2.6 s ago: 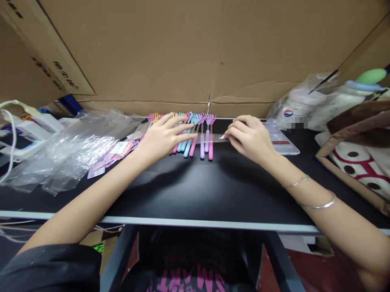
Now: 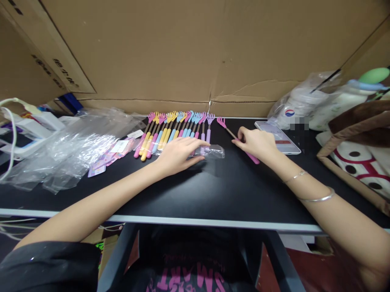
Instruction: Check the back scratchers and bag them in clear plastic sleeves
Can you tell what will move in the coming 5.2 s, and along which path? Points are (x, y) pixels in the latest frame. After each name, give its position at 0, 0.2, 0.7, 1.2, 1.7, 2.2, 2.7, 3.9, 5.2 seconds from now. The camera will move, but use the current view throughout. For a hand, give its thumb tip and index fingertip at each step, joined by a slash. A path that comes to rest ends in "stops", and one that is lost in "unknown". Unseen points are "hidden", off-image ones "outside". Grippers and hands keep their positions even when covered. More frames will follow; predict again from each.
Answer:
clear plastic sleeve: (189, 149) (189, 149) (183, 149) stops
pink back scratcher: (238, 141) (238, 140) (249, 135) (244, 140) (244, 149) (240, 149) (238, 149) (238, 150) (230, 152)
right hand: (233, 140)/(241, 140) (234, 140)/(240, 139) (246, 135)/(244, 137) (241, 141)/(239, 142) (245, 153)/(241, 153) (241, 152)/(238, 154) (238, 153)/(236, 153) (240, 153)/(237, 155) (232, 155)/(231, 156)

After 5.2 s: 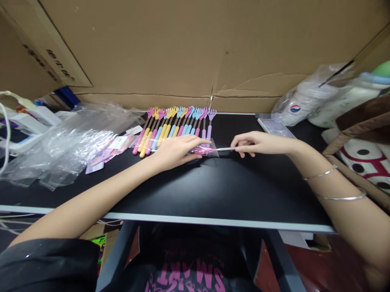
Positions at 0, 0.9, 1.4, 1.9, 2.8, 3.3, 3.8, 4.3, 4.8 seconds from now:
clear plastic sleeve: (183, 146) (190, 144) (191, 145) (195, 144) (185, 146) (186, 145) (181, 147) stops
pink back scratcher: (232, 149) (224, 147) (218, 147) (219, 149) (195, 149) (194, 146) (182, 149) stops
left hand: (202, 155)/(209, 144) (195, 154)/(201, 132) (198, 149)/(200, 140) (196, 148)/(196, 143) (197, 152)/(201, 143) (196, 149)/(198, 139) (197, 153)/(202, 142) stops
right hand: (234, 152)/(232, 153) (228, 150)/(226, 150) (222, 151)/(223, 151) (237, 158)/(238, 156) (219, 155)/(220, 153) (226, 152)/(228, 151) (218, 154)/(219, 153) (225, 151)/(217, 145) (222, 151)/(213, 149)

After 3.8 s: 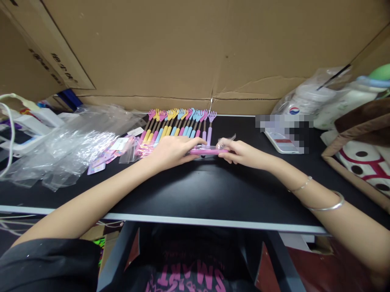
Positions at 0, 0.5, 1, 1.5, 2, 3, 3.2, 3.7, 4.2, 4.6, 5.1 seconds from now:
clear plastic sleeve: (182, 148) (181, 148) (181, 149) (178, 153) (178, 150) (224, 148) (224, 152) (224, 151) (224, 152) (226, 151) (224, 147)
pink back scratcher: (183, 151) (182, 150) (181, 151) (181, 152) (183, 149) (226, 149) (225, 152) (224, 151) (224, 150) (225, 149) (220, 147)
left hand: (197, 155)/(202, 144) (199, 154)/(202, 143) (199, 157)/(202, 144) (202, 157)/(203, 144) (197, 151)/(200, 140) (229, 147)/(228, 147) (227, 150)/(228, 150) (217, 166)/(220, 162) (216, 169)/(217, 170) (221, 188)/(218, 170) (218, 172)/(212, 169)
right hand: (218, 155)/(220, 155) (225, 152)/(217, 147) (222, 152)/(214, 151) (220, 144)/(216, 147) (222, 144)/(214, 141) (225, 172)/(225, 172) (224, 176)/(228, 176) (231, 176)/(226, 173) (235, 180)/(229, 180) (234, 175)/(231, 176) (229, 168)/(230, 172)

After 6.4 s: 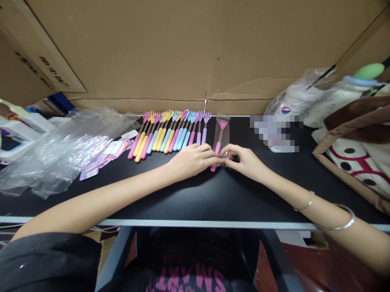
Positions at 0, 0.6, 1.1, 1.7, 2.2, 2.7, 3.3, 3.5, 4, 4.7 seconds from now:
left hand: (212, 162)/(221, 160) (212, 163)/(215, 161) (207, 162)/(212, 161) (206, 163)/(214, 162) (206, 163)/(213, 160) (206, 158)/(209, 152) (209, 162)/(218, 146) (208, 153)/(217, 145) (213, 165)/(219, 160) (212, 172)/(218, 165)
right hand: (222, 160)/(220, 157) (222, 159)/(221, 160) (225, 164)/(221, 164) (229, 162)/(221, 163) (224, 166)/(215, 161) (222, 165)/(214, 161) (220, 162)/(210, 157) (221, 157)/(209, 158) (218, 157)/(221, 164) (223, 154)/(218, 146)

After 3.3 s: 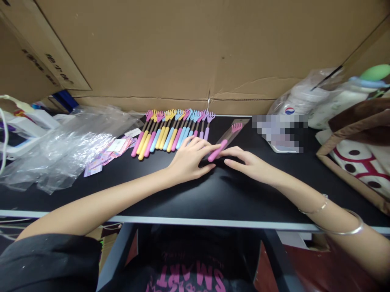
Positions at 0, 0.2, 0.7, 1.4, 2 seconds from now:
clear plastic sleeve: (227, 139) (227, 138) (219, 147) stops
pink back scratcher: (224, 142) (224, 142) (219, 150) (222, 147) (223, 147)
left hand: (212, 161)/(221, 145) (211, 153)/(221, 144) (216, 164)/(222, 159) (215, 171)/(221, 165) (215, 174)/(224, 166)
right hand: (224, 161)/(213, 156) (225, 156)/(212, 157) (221, 156)/(224, 163) (226, 153)/(220, 146) (225, 157)/(222, 144)

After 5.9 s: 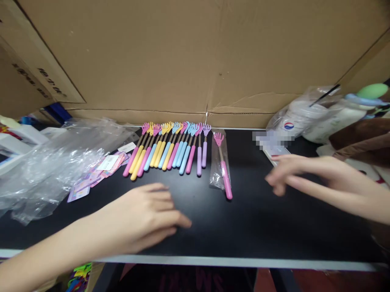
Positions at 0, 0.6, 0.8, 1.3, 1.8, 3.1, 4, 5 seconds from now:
clear plastic sleeve: (219, 162) (222, 161) (223, 160) (222, 160) (221, 159) (258, 159) stops
pink back scratcher: (224, 165) (227, 166) (226, 165) (226, 164) (226, 163) (259, 158) stops
purple back scratcher: (205, 147) (205, 147) (205, 147) (205, 147) (205, 147) (205, 147) (208, 147) (213, 151)
left hand: (175, 230)/(183, 227) (212, 184)/(221, 184) (212, 183)/(220, 184) (211, 181)/(220, 182) (211, 180)/(222, 180) (209, 176)/(215, 167) (206, 166)/(207, 157) (198, 163)/(198, 153)
right hand: (261, 179)/(254, 172) (221, 154)/(220, 157) (222, 153)/(219, 157) (222, 152)/(220, 154) (219, 153)/(220, 152) (245, 148)/(246, 150) (220, 160)/(217, 155) (216, 167)/(210, 160)

